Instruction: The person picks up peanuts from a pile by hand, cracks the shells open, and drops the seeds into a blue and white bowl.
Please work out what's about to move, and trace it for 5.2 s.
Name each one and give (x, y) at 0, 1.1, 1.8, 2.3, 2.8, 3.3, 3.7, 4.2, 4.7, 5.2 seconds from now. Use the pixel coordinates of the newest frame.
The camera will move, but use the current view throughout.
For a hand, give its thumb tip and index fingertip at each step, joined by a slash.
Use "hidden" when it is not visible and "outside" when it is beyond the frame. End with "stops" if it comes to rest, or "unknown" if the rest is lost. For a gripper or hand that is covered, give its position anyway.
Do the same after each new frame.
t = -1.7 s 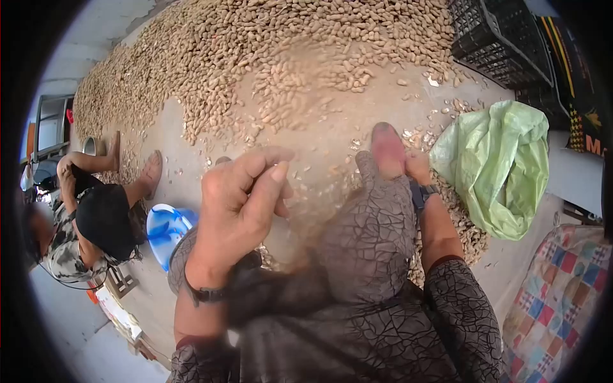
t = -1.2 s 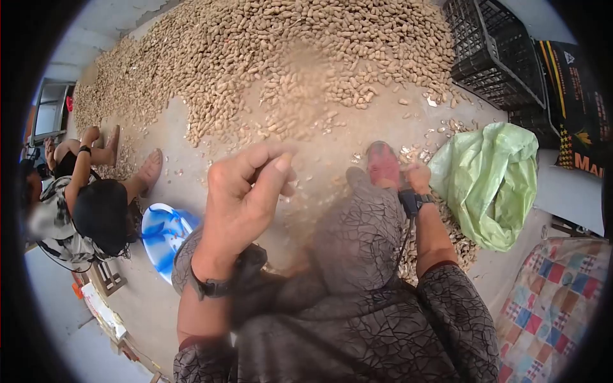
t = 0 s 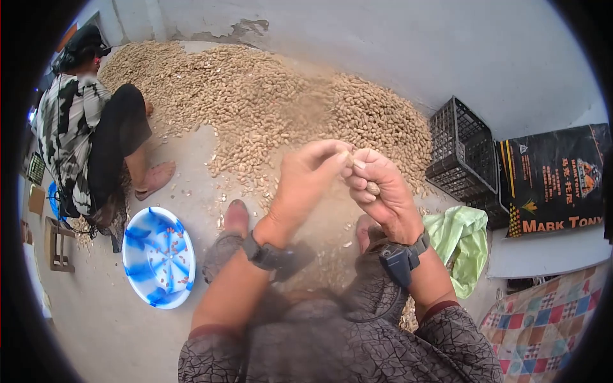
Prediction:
peanut in shell: (350, 159) hidden hidden (368, 171) (360, 157) (359, 161) (350, 162) (345, 166) (342, 171) (343, 172)
left hand: (343, 156)/(349, 146) (367, 185)/(381, 174) (371, 174)/(383, 168) (367, 184)/(378, 176) (360, 159)/(370, 159) (358, 160)/(370, 156) (342, 157)/(357, 156) (335, 147)/(344, 159) (335, 155)/(339, 164) (337, 152)/(344, 162)
right hand: (360, 160)/(354, 158) (359, 173)/(336, 172) (373, 161)/(357, 171) (364, 171)/(359, 179) (359, 176)/(357, 181) (367, 158)/(364, 168) (353, 160)/(351, 166) (357, 161)/(350, 166) (341, 178)/(348, 175) (351, 175)/(350, 170)

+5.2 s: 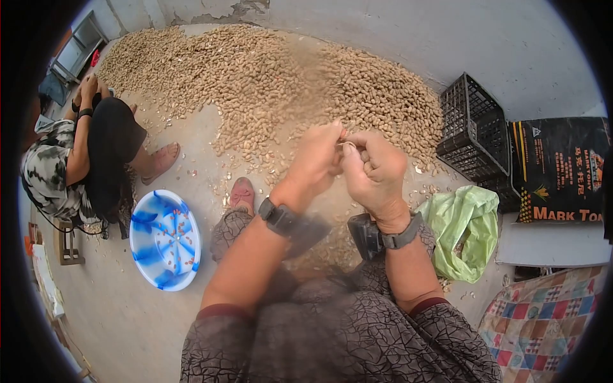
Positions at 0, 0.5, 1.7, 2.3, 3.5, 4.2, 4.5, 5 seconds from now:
peanut in shell: hidden hidden hidden (356, 141) (357, 136) (364, 141) (367, 144) (369, 149)
left hand: (338, 124)/(345, 134) (338, 119)/(346, 135) (346, 130)/(356, 137) (353, 135)/(356, 144) (353, 132)/(367, 132) (364, 143)/(375, 136) (372, 158)/(386, 147) (373, 154)/(383, 149)
right hand: (352, 147)/(350, 142) (370, 138)/(365, 141) (383, 126)/(365, 144) (375, 125)/(355, 140) (368, 134)/(361, 128) (360, 146)/(351, 138) (359, 147)/(358, 147) (364, 142)/(353, 145)

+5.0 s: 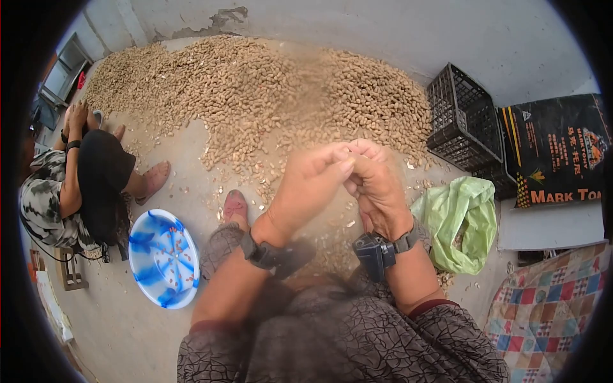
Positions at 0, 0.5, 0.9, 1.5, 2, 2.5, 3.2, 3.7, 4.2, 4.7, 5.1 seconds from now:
peanut in shell: (350, 156) (341, 154) (337, 142) (332, 145) (329, 145) (338, 162) hidden hidden hidden hidden hidden
left hand: (353, 162)/(364, 155) (332, 154)/(353, 150) (331, 139)/(345, 139) (326, 141)/(345, 145) (316, 137)/(333, 135) (322, 144)/(332, 158) (330, 149)/(338, 163) (329, 151)/(340, 160) (339, 152)/(350, 150) (339, 153)/(349, 153) (326, 143)/(339, 147)
right hand: (343, 150)/(333, 153) (328, 160)/(338, 159) (347, 142)/(341, 146) (340, 143)/(338, 156) (334, 145)/(331, 148) (347, 157)/(343, 164) (340, 153)/(336, 155) (341, 152)/(334, 154) (359, 135)/(347, 148) (355, 139)/(342, 142) (348, 147)/(343, 146)

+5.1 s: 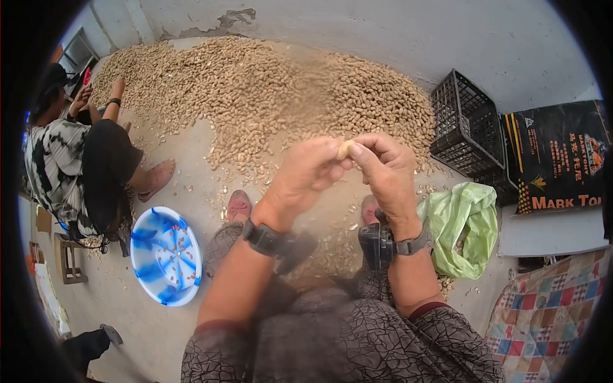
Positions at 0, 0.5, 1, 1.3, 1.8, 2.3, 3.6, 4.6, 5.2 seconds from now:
peanut in shell: (345, 149) (344, 148) (355, 154) (359, 152) (355, 149) (360, 147) (328, 145) (335, 143) (342, 154)
left hand: (335, 143)/(347, 148) (337, 148)/(354, 146) (352, 159)/(372, 152) (357, 158)/(378, 158) (354, 149)/(373, 142) (360, 147)/(377, 154) (321, 139)/(337, 138) (327, 133)/(338, 149) (334, 133)/(346, 148)
right hand: (356, 148)/(351, 147) (353, 145)/(341, 142) (349, 155)/(337, 151) (353, 150)/(339, 151) (348, 153)/(334, 154) (357, 148)/(341, 154) (334, 143)/(333, 150) (339, 151)/(342, 152) (351, 151)/(341, 144)

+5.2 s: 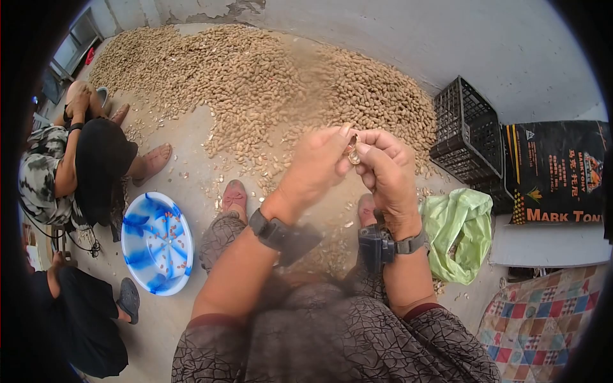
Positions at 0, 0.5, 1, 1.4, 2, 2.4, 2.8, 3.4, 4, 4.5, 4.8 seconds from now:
peanut in shell: (352, 149) (353, 147) (348, 154) (346, 155) (347, 175) hidden hidden hidden hidden hidden hidden
left hand: (347, 127)/(357, 143) (351, 145)/(358, 154) (345, 157)/(354, 166) (342, 158)/(351, 168) (322, 123)/(331, 136) (366, 167)/(375, 163) (365, 178)/(364, 178) (349, 136)/(352, 147) (339, 137)/(346, 147) (353, 145)/(367, 150) (361, 153)/(375, 145)
right hand: (362, 147)/(352, 139) (357, 156)/(354, 145) (356, 164)/(350, 154) (355, 163)/(349, 156) (350, 165)/(346, 165) (377, 126)/(351, 152) (377, 124)/(344, 148) (369, 136)/(363, 140) (363, 149)/(366, 137) (361, 145)/(365, 132) (360, 148)/(344, 137)

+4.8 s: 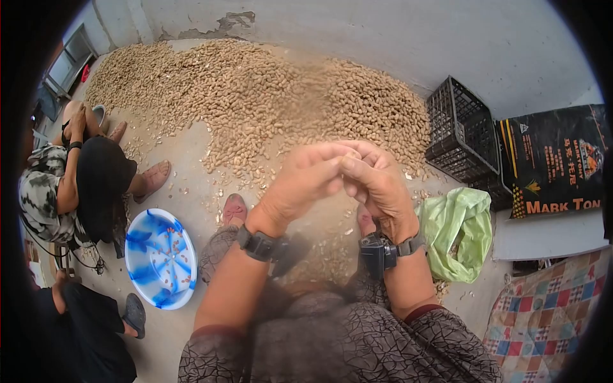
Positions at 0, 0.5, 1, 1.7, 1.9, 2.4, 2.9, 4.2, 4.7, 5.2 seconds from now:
peanut in shell: (347, 159) (350, 156) (354, 153) (344, 146) (342, 146) (330, 147) (333, 148) (347, 150) (348, 155) hidden
left hand: (349, 162)/(363, 153) (347, 168)/(368, 156) (350, 161)/(363, 152) (337, 143)/(350, 141) (339, 149)/(350, 147) (321, 140)/(335, 143) (320, 138)/(334, 146) (339, 152)/(343, 158) (335, 158)/(349, 155) (318, 138)/(326, 151)
right hand: (348, 157)/(333, 148) (349, 155)/(334, 152) (349, 157)/(334, 156) (352, 144)/(344, 157) (348, 147)/(340, 161) (337, 150)/(331, 160) (333, 154)/(333, 156) (348, 152)/(343, 143) (347, 158)/(344, 149) (368, 134)/(344, 162)

